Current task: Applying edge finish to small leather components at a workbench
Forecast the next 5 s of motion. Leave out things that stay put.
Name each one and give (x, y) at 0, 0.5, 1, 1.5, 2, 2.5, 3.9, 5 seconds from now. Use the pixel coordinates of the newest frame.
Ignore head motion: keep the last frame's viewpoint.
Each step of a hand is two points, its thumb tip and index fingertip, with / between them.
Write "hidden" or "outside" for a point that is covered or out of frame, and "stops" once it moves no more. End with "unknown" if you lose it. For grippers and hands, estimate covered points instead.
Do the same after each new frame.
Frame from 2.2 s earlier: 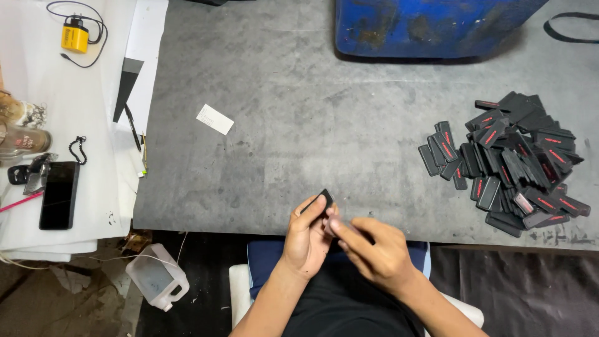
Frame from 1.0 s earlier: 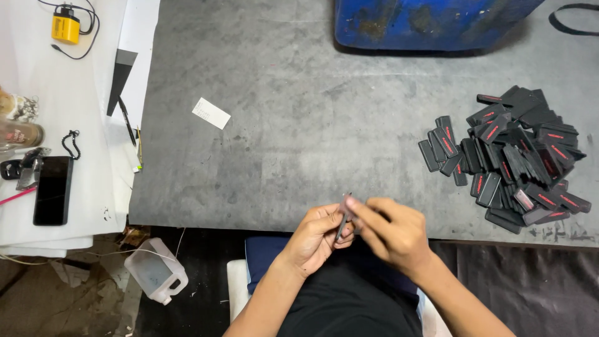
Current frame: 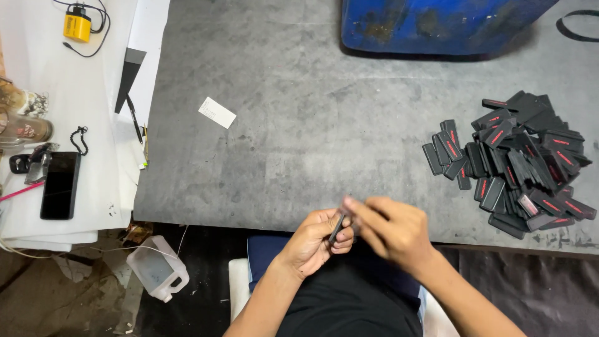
black leather tag with red logo: (336, 229) (345, 213) (356, 217) (352, 209) (346, 207) (350, 209) (249, 135) (253, 133)
black leather tag with red logo: (449, 145) (449, 145) (449, 145) (449, 145) (449, 145) (449, 145) (449, 145) (411, 126)
small brown sandpaper strip: (347, 208) (380, 198) (365, 203) (373, 210) (380, 220) (380, 211) (378, 194) (414, 128)
left hand: (344, 211)/(348, 225) (343, 208)/(345, 200) (346, 204)/(351, 186) (340, 200)/(339, 201) (353, 214)/(342, 196) (325, 197)/(346, 200) (254, 145)/(251, 136) (307, 198)/(314, 196)
right hand: (357, 217)/(349, 203) (372, 205)/(371, 188) (360, 219)/(348, 196) (380, 217)/(367, 201) (368, 225)/(377, 204) (376, 219)/(378, 203) (373, 199)/(377, 188) (408, 135)/(416, 119)

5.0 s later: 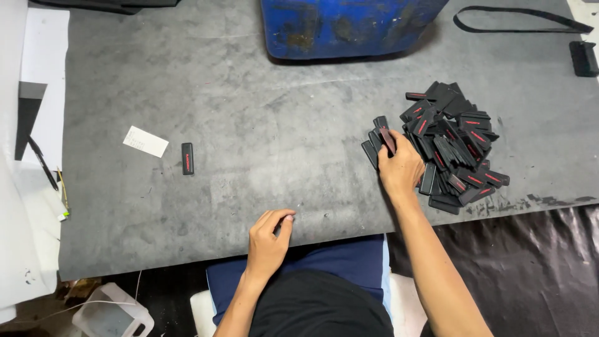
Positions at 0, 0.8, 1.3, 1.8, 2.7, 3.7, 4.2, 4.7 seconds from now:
black leather tag with red logo: (387, 139) (329, 222) (330, 240) (333, 242) (336, 234) (338, 234) (337, 239) (333, 245)
small brown sandpaper strip: (389, 141) (367, 219) (344, 224) (348, 224) (330, 255) (328, 251) (333, 242) (335, 237)
left hand: (289, 216)/(295, 214) (330, 206)/(338, 198) (335, 219)/(347, 213) (339, 219)/(346, 227) (339, 216)/(342, 223) (338, 218)/(343, 223) stops
right hand: (384, 148)/(391, 133) (369, 230)/(365, 210) (349, 234)/(343, 213) (355, 234)/(350, 217) (335, 267)/(324, 253) (340, 263)/(328, 245) (343, 256)/(333, 238) (343, 251)/(335, 233)

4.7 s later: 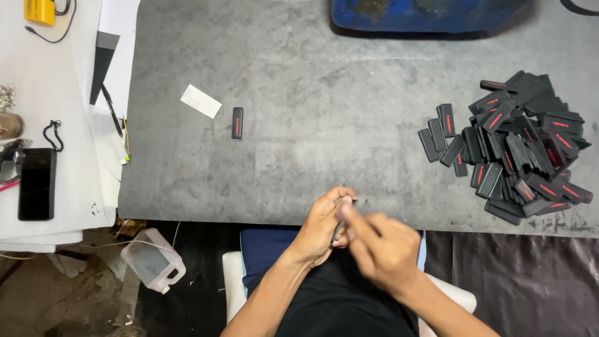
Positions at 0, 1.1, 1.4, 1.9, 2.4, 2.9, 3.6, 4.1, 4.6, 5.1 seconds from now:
black leather tag with red logo: (343, 221) (331, 203) (339, 199) (337, 198) (338, 202) (337, 202) (342, 215) (354, 214) (345, 216) (338, 223)
small brown sandpaper strip: (344, 213) (364, 221) (371, 214) (339, 220) (331, 226) (332, 225) (370, 172) (387, 215) (361, 217) (345, 221)
left hand: (350, 198)/(353, 202) (324, 182)/(329, 185) (344, 203)/(346, 199) (333, 192)/(345, 213) (334, 192)/(341, 216) (335, 193)/(337, 218) (341, 201)/(346, 224) (352, 220)/(355, 214) (344, 211)/(345, 212) (340, 215)/(344, 218)
right hand: (353, 228)/(345, 208) (343, 229)/(359, 195) (348, 217)/(370, 188) (351, 234)/(343, 217) (344, 240)/(332, 222) (345, 238)/(334, 220) (377, 183)/(370, 165) (363, 222)/(378, 187) (359, 236)/(368, 199) (349, 232)/(347, 215)

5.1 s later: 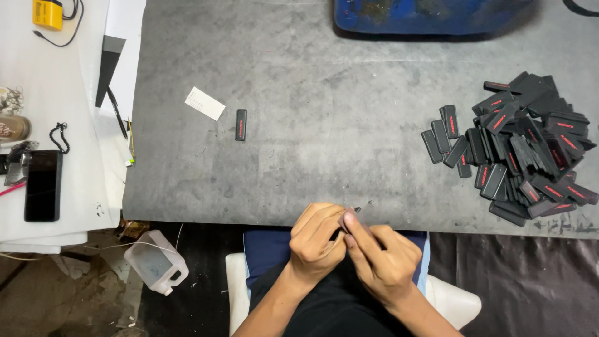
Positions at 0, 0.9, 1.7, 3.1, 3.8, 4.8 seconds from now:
black leather tag with red logo: (341, 224) (345, 219) (341, 222) (339, 210) (335, 203) (335, 201)
small brown sandpaper strip: (348, 222) (355, 211) (353, 210) (349, 200) (352, 186) (354, 191)
left hand: (343, 215)/(347, 218) (349, 209)/(349, 212) (351, 209)/(347, 213) (348, 193)/(345, 201) (346, 189)/(343, 194) (343, 187)/(343, 192)
right hand: (352, 232)/(350, 216) (359, 219)/(357, 204) (363, 223)/(360, 205) (357, 212)/(355, 194) (358, 200)/(358, 181) (361, 200)/(359, 180)

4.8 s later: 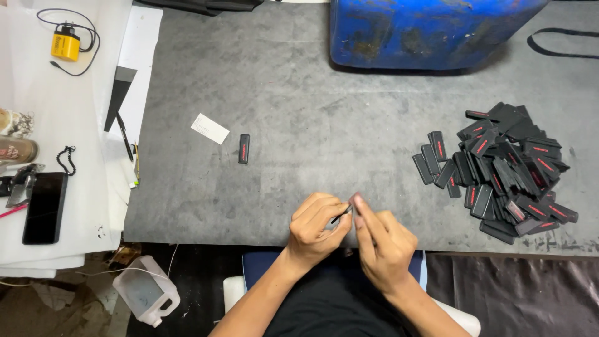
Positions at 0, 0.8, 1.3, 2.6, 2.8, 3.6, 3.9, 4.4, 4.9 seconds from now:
black leather tag with red logo: (338, 217) (340, 219) (343, 224) (338, 222) (344, 225) (354, 234) (349, 229) (339, 229) (336, 233)
small brown sandpaper strip: (355, 208) (353, 207) (351, 202) (369, 229) (370, 239) (393, 228) (363, 232) (359, 236) (357, 231)
left hand: (345, 205)/(345, 209) (343, 205)/(346, 205) (348, 209)/(353, 206) (334, 208)/(342, 212) (339, 217)/(344, 216) (352, 231)/(351, 225) (349, 230)/(350, 222) (347, 227)/(349, 226) (355, 228)/(358, 227)
right hand: (361, 217)/(359, 198) (360, 219)/(356, 200) (359, 214)/(356, 195) (370, 244)/(372, 216) (353, 243)/(383, 209) (383, 232)/(396, 206) (367, 246)/(366, 219) (366, 246)/(363, 227) (366, 244)/(361, 225)

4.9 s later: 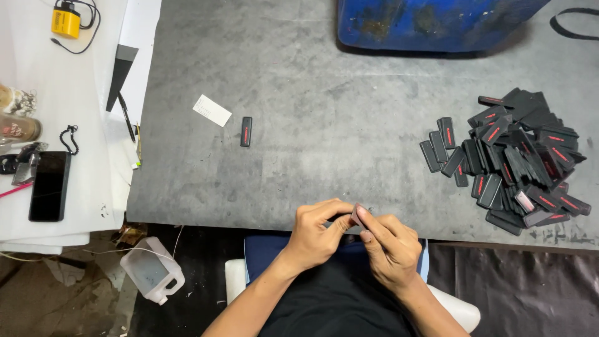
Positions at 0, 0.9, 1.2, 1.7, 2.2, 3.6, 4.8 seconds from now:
black leather tag with red logo: (337, 219) (335, 215) (335, 216) (337, 216) (327, 208) (344, 225) (330, 229)
small brown sandpaper strip: (358, 217) (358, 220) (357, 219) (361, 224) (385, 214) (389, 230) (356, 213)
left hand: (356, 214)/(360, 214) (352, 211)/(354, 213) (353, 213)/(355, 214) (347, 216)/(350, 214) (335, 205)/(338, 204) (351, 225)/(351, 220) (330, 200)/(335, 222)
right hand: (367, 231)/(363, 211) (365, 233)/(361, 212) (363, 233)/(359, 213) (368, 238)/(365, 218) (388, 229)/(388, 204) (369, 229)/(371, 220) (365, 229)/(356, 205)

